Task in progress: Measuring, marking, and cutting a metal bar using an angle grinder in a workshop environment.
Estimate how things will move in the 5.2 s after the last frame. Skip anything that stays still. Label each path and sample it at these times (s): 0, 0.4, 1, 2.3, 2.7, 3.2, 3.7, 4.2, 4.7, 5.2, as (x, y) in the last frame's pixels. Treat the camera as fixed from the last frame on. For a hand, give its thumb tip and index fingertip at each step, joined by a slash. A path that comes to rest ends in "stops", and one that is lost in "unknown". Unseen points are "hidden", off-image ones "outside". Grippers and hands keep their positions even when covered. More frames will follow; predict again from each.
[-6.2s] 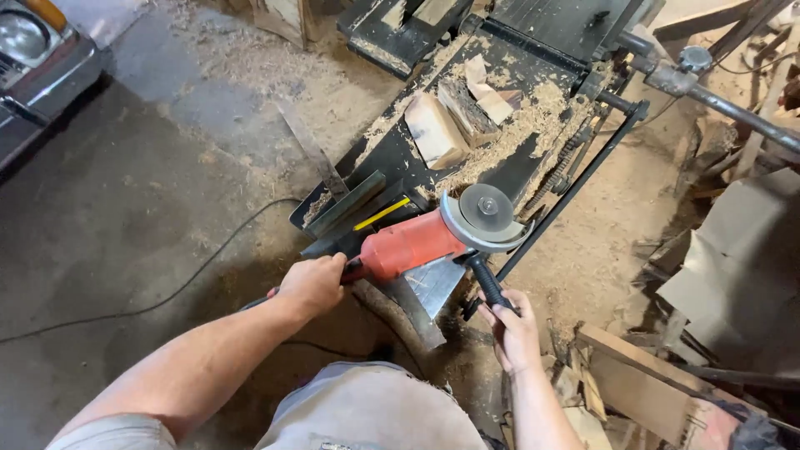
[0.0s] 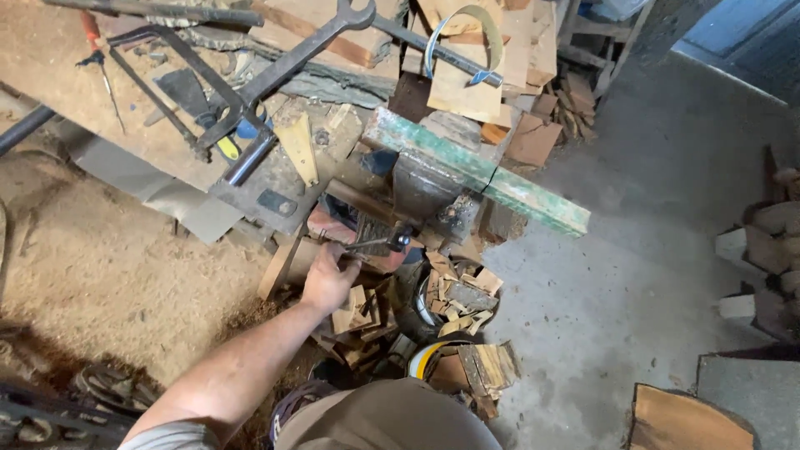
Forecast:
green metal bar: (478, 174) (478, 174) (478, 174) (478, 174) (478, 174) (485, 180) (482, 174) (501, 164) (485, 206) (484, 195)
steel vise handle: (368, 245) (379, 249) (376, 247) (402, 258) (419, 265) (441, 273) (463, 259) (464, 269) stops
left hand: (362, 265)/(344, 253) (377, 263)/(361, 245) (328, 348)/(331, 332) (303, 432)/(298, 419) (390, 214)/(412, 176) (395, 150)/(405, 124) (404, 108)/(416, 117) (409, 149)/(401, 123) (404, 202)/(389, 203) (413, 189)/(430, 146)

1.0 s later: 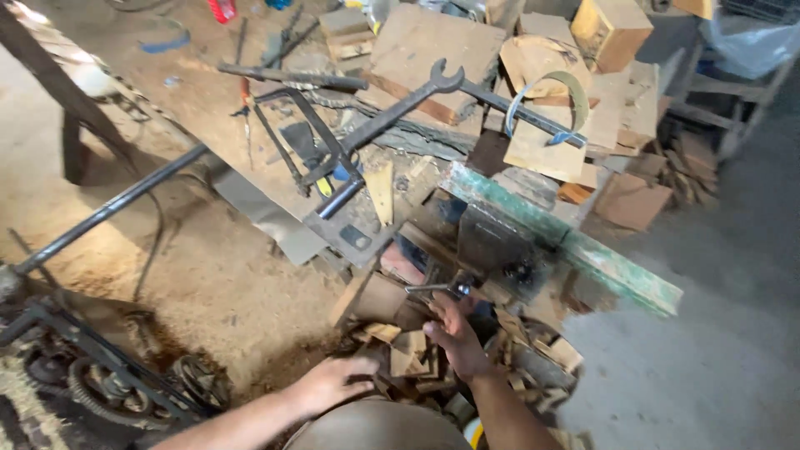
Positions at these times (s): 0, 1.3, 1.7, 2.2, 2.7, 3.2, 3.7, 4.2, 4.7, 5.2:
green metal bar: (560, 238) (560, 238) (560, 238) (555, 237) (546, 230) (564, 223) (543, 264) (546, 253) (542, 219) (534, 215)
steel vise handle: (435, 289) (460, 305) (475, 314) (496, 327) (517, 315) (518, 326) stops
left hand: (371, 379)/(377, 365) outside/(333, 444) (444, 257)/(468, 224) (461, 198)/(474, 175) (468, 160)/(479, 170) (465, 198)/(460, 174) (451, 247)/(437, 246) (463, 236)/(488, 198) (470, 200)/(482, 170) (454, 195)/(469, 180)
right hand: (429, 324)/(437, 296) (461, 327)/(473, 346) (483, 348)/(483, 356) (525, 357)/(521, 354) (543, 330)/(544, 317) (555, 366)/(574, 343) (614, 332)/(651, 298) (612, 316)/(642, 275) (598, 272)/(622, 240) (582, 269)/(604, 237)

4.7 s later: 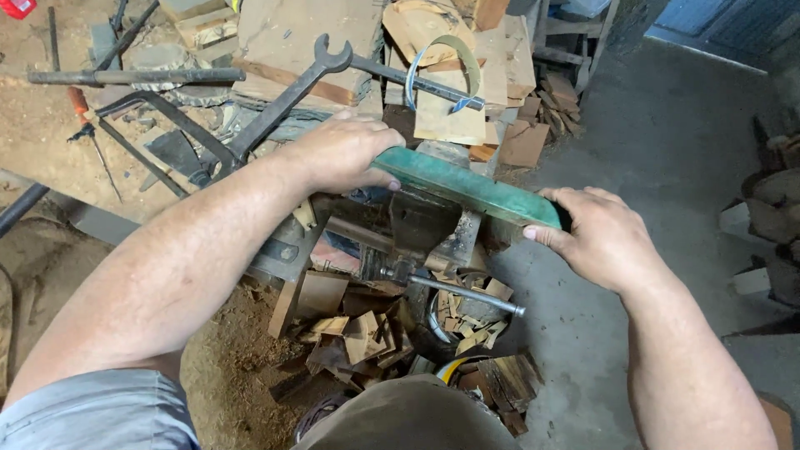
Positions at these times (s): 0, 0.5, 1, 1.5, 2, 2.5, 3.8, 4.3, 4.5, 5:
green metal bar: (465, 188) (454, 185) (456, 191) (463, 195) (474, 197) (482, 202) (478, 201) (481, 198) (480, 201) (485, 203)
steel vise handle: (465, 294) (465, 294) (465, 294) (465, 294) (445, 286) (401, 290) (392, 288) (402, 275) (431, 255) (441, 276)
left hand: (398, 190)/(402, 156) (381, 188)/(391, 168) (387, 186)/(396, 164) (374, 185)/(396, 167) (385, 179)/(390, 177) (376, 177)/(406, 164) (387, 192)/(398, 165) (388, 196)/(398, 165) (386, 197)/(396, 168) (386, 197)/(394, 175)
right hand: (529, 231)/(540, 195) (513, 230)/(524, 195) (513, 232)/(526, 201) (512, 231)/(525, 202) (462, 303)/(477, 272) (383, 314)/(385, 299) (385, 274)/(413, 285) (406, 271)/(420, 277) (447, 251)/(459, 252) (472, 280)/(457, 279)

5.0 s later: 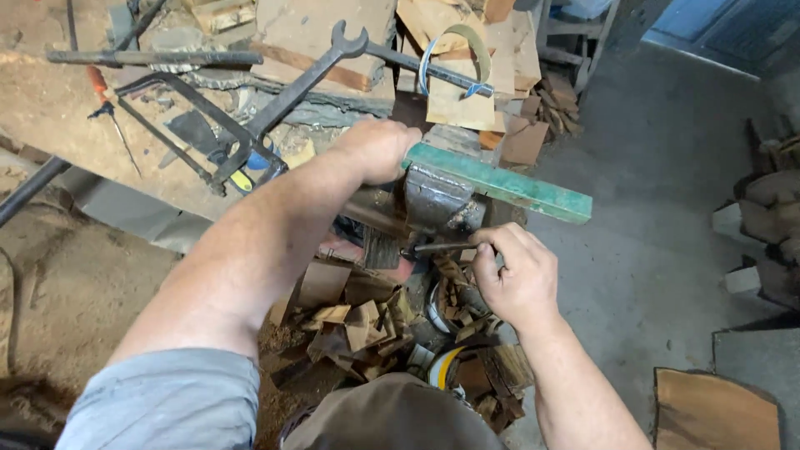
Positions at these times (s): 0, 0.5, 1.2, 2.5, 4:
green metal bar: (492, 181) (493, 181) (489, 182) (473, 177) (498, 181)
steel vise handle: (450, 247) (433, 246) (420, 219) (412, 248) (435, 224)
left hand: (399, 172)/(407, 152) (399, 171)/(409, 145) (398, 162)/(411, 140) (394, 151)/(423, 126) (406, 153)/(435, 130)
right hand: (484, 241)/(469, 242) (469, 238)/(454, 234) (420, 204)/(424, 172) (538, 217)/(543, 180) (442, 220)/(443, 224)

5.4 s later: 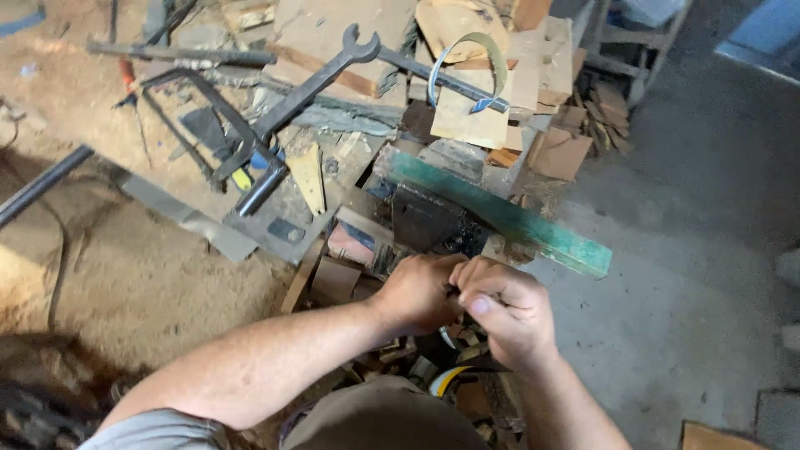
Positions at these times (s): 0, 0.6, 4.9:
left hand: (470, 294)/(463, 284) (489, 318)/(487, 287) outside
right hand: (469, 297)/(466, 302) (504, 342)/(499, 337) unknown

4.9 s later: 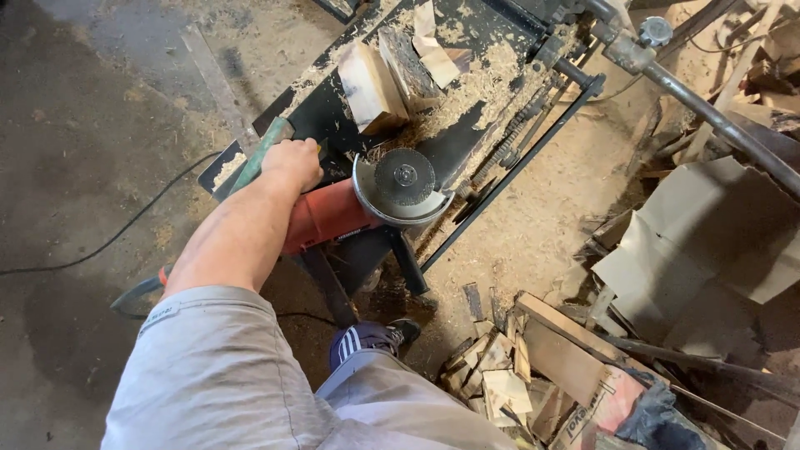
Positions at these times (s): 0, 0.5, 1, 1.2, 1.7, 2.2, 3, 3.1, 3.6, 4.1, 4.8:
yellow pencil: hidden (317, 123) (523, 125) (662, 416) outside outside outside outside outside outside outside
black try square: (332, 156) (340, 130) (548, 141) (654, 431) outside outside outside outside outside outside outside
left hand: (319, 165)/(306, 155) (323, 130)/(312, 129) (502, 146)/(497, 137) (638, 411)/(619, 400) outside outside outside outside outside outside outside

